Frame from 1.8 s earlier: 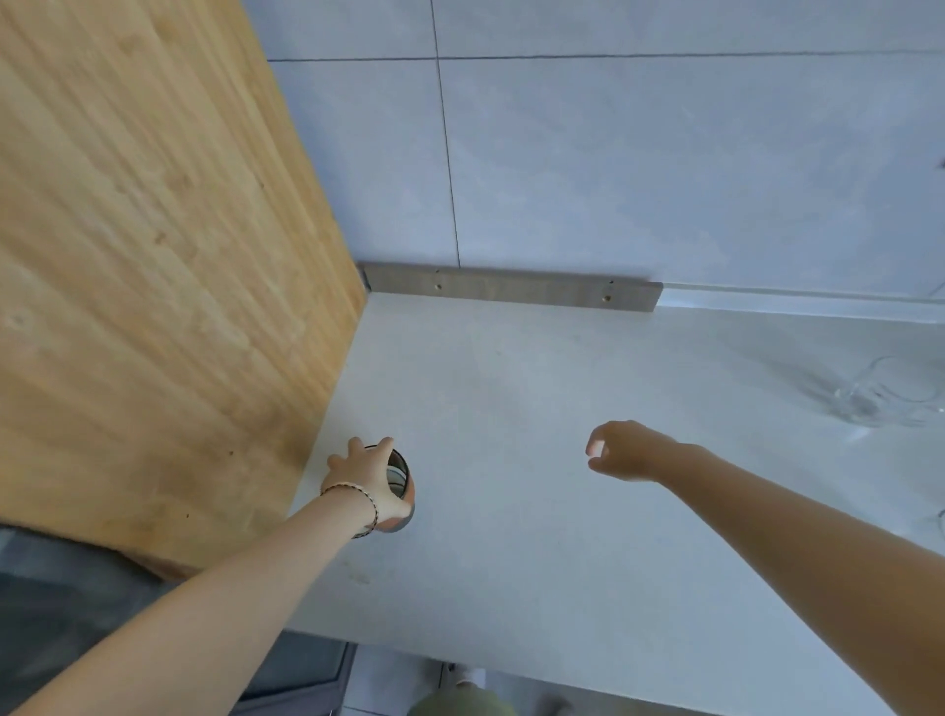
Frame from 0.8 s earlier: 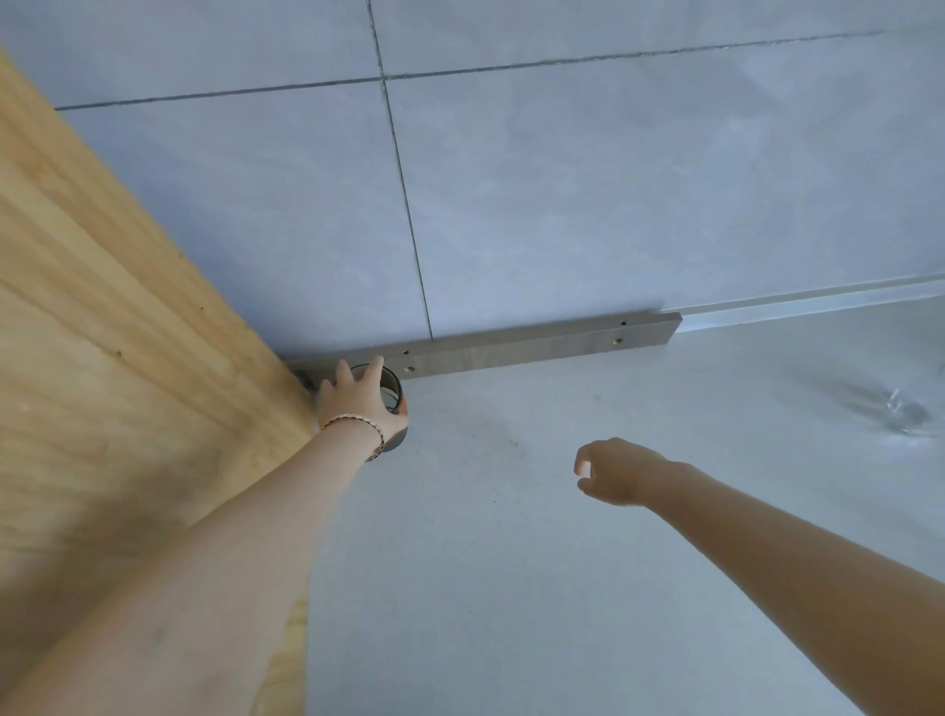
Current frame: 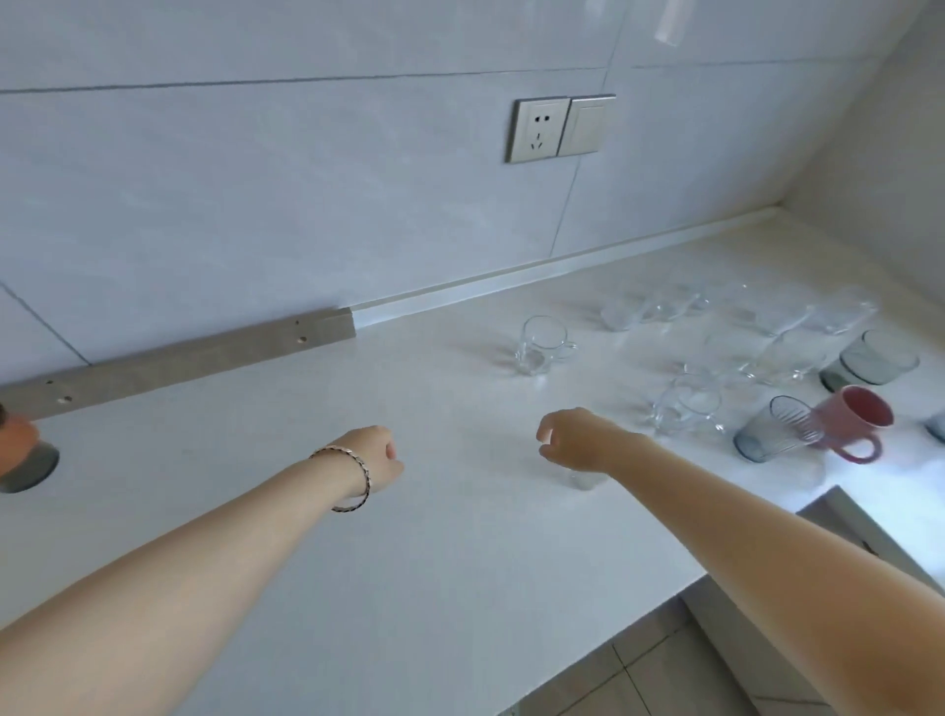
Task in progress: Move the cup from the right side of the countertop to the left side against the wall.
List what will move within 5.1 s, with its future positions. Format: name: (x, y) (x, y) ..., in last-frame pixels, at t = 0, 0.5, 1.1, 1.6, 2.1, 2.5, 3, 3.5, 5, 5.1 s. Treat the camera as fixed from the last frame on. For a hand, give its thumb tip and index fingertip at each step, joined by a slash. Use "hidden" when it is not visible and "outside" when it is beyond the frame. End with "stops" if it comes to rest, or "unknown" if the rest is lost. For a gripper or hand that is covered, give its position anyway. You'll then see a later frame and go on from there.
clear glass with red print: (586, 472) (605, 453) (322, 462) (109, 404) (124, 409) stops
clear glass mug: (542, 345) (542, 345) (542, 345) (542, 345) (542, 345) (542, 345) (533, 348) (482, 383) (232, 385) (232, 385)
left hand: (390, 459)/(390, 462) (416, 506)/(419, 508) (120, 581)/(107, 577) (11, 535)/outside (84, 525)/(70, 523) (311, 460)/(317, 464) (434, 431)/(432, 438) (336, 490)/(339, 493) (339, 466)/(337, 468) (400, 452)/(396, 455)
right hand: (544, 444)/(537, 437) (593, 473)/(584, 421) (318, 478)/(318, 426) (101, 420)/(111, 374) (201, 464)/(210, 415) (479, 401)/(480, 379) (533, 354)/(545, 321) (490, 398)/(477, 353) (488, 451)/(477, 439) (544, 437)/(530, 426)

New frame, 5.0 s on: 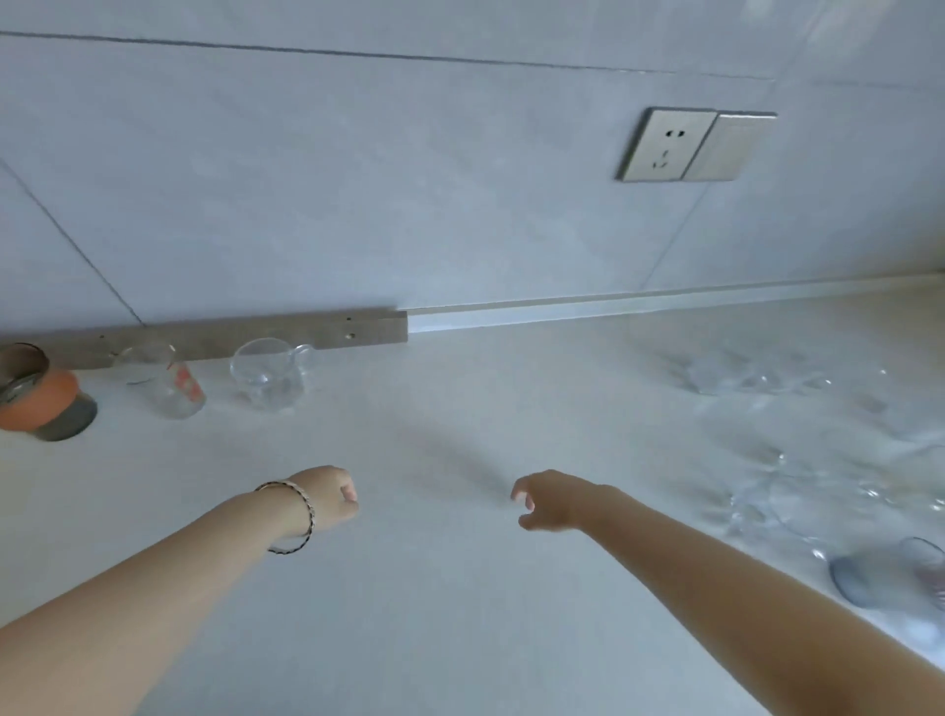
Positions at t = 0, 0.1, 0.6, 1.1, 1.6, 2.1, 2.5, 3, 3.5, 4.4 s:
clear glass mug: (775, 517) (775, 517) (793, 512) (721, 509) (406, 459) (349, 368) (357, 366) stops
gray ribbed glass tumbler: (890, 576) (890, 576) (890, 576) (890, 576) (890, 576) (890, 576) (890, 576) (890, 576) (871, 567) (356, 552)
left hand: (353, 497)/(353, 495) (423, 496)/(418, 495) (606, 528)/(609, 538) (490, 549)/(494, 558) (250, 552)/(255, 560) (203, 501)/(208, 507) (252, 502)/(259, 508) (531, 508)/(534, 515) (608, 541)/(618, 552) (128, 693)/(135, 704)
right hand: (522, 515)/(512, 492) (591, 514)/(576, 492) (782, 540)/(786, 471) (709, 537)/(721, 471) (393, 489)/(422, 422) (335, 377)/(379, 339) (399, 455)/(419, 435) (713, 511)/(711, 499) (872, 581)/(877, 532) (334, 585)/(353, 498)

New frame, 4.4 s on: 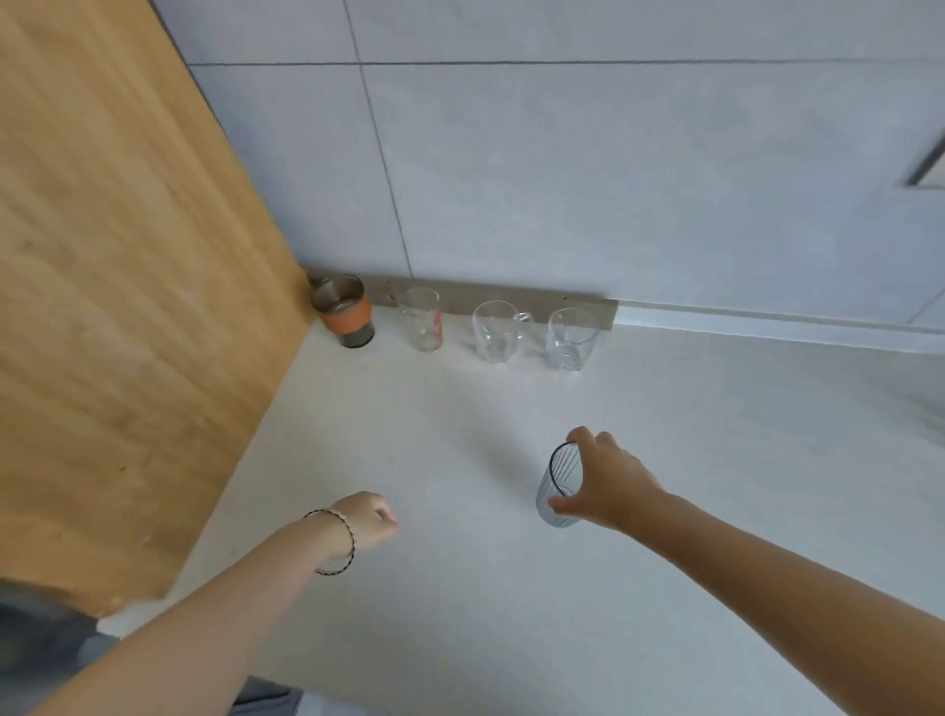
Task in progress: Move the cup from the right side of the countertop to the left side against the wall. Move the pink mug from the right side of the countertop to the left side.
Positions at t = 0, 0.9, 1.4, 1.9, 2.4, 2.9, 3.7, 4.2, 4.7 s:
gray ribbed glass tumbler: (563, 483) (324, 373) (314, 376) stops
clear glass mug: outside outside outside outside outside outside (643, 345) stops
left hand: (388, 521)/(392, 529) (273, 471)/(262, 465) (338, 462)/(332, 456) (654, 502)/(664, 519) (814, 551)/(814, 560) (761, 521)/(775, 533) (484, 401)/(487, 404) (491, 411)/(492, 410) (718, 475)/(713, 483)
right hand: (544, 499)/(565, 440) (286, 380)/(327, 338) (446, 451)/(464, 454) (862, 580)/(856, 564) outside outside (624, 351)/(651, 317) (641, 370)/(666, 328) (935, 515)/(924, 495)

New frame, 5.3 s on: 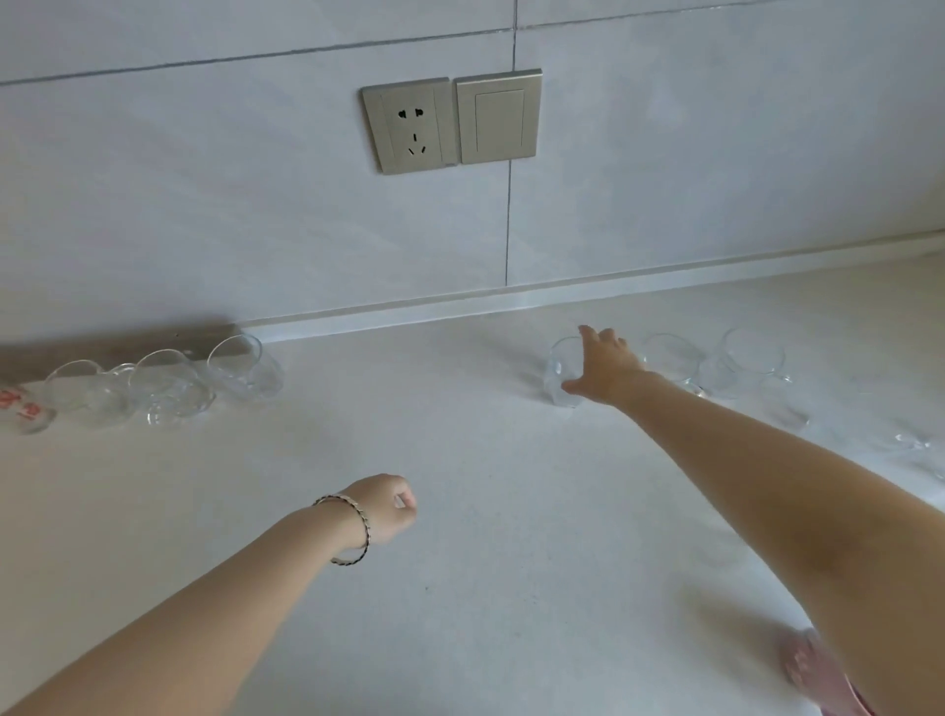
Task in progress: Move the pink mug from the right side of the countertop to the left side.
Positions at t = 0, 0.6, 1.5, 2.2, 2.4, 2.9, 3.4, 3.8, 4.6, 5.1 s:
clear glass mug: (569, 371) (510, 411) outside outside stops
pink ceramic mug: (824, 672) (824, 672) (824, 672) (824, 672) (824, 672) (824, 672) (856, 682) (821, 655) (228, 528) (95, 461)
left hand: (408, 503)/(413, 511) (321, 536)/(326, 541) outside outside outside (272, 525)/(269, 538) (545, 579)/(547, 589) (498, 574)/(496, 569) outside/(10, 656) outside
right hand: (563, 384)/(583, 331) (493, 438)/(509, 373) outside outside (62, 533)/(99, 492) (451, 571)/(467, 544) (828, 666)/(872, 629) (793, 681)/(831, 607) (167, 577)/(191, 492) (3, 494)/(50, 435)

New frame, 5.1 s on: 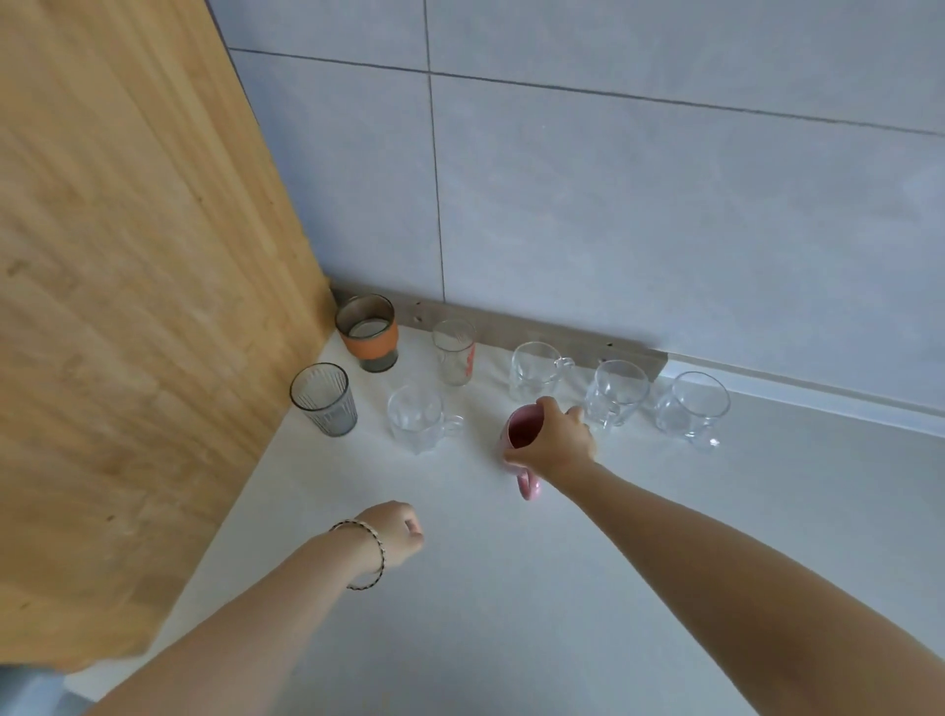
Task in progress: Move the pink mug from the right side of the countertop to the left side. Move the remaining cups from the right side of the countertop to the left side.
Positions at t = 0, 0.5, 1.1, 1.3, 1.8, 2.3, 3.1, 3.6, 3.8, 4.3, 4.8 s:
pink ceramic mug: (524, 440) (500, 427) stops
yellowish clear glass mug: outside outside outside outside outside outside (690, 512) (604, 463) (609, 464) (618, 467) (618, 467)
left hand: (413, 532)/(418, 543) (461, 521)/(466, 528) (891, 638)/(871, 637) outside outside outside (534, 567)/(537, 574) (503, 542)/(504, 547) (515, 545)/(514, 550) (638, 569)/(638, 576) outside
right hand: (510, 456)/(535, 410) (530, 465)/(567, 421) outside outside outside outside (671, 535)/(689, 464) (592, 487)/(610, 420) (601, 490)/(620, 420) (801, 619)/(786, 588) outside

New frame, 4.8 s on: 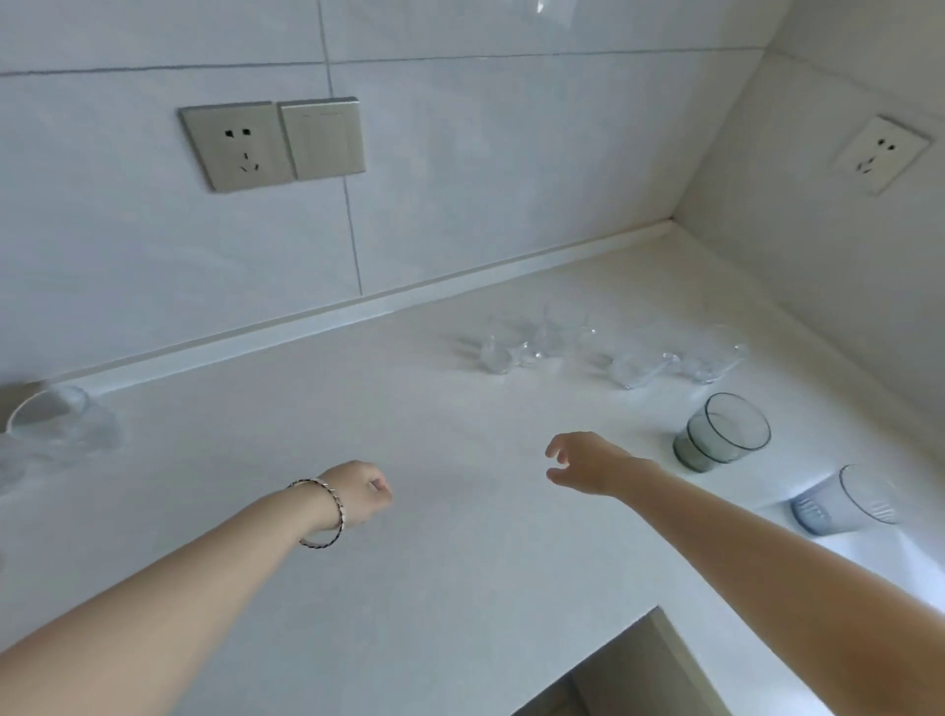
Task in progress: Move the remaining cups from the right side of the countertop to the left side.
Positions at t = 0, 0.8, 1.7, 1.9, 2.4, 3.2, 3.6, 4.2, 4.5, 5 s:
dark green glass tumbler: (722, 433) (681, 435) (115, 534) (48, 515) (75, 507) stops
clear glass mug: (503, 347) (503, 347) (503, 347) (503, 347) (503, 347) (503, 347) (496, 344) (419, 391) (205, 546) outside
left hand: (382, 494)/(385, 504) (503, 452)/(511, 458) outside outside outside (391, 470)/(398, 480) (410, 437)/(415, 442) (293, 525)/(298, 530) outside outside
right hand: (550, 469)/(546, 454) (682, 449)/(672, 394) (84, 570)/(93, 477) (15, 551)/(26, 465) (100, 558)/(142, 478) (529, 400)/(535, 379) (491, 349)/(513, 303) (421, 420)/(414, 359) (197, 611)/(169, 513) outside

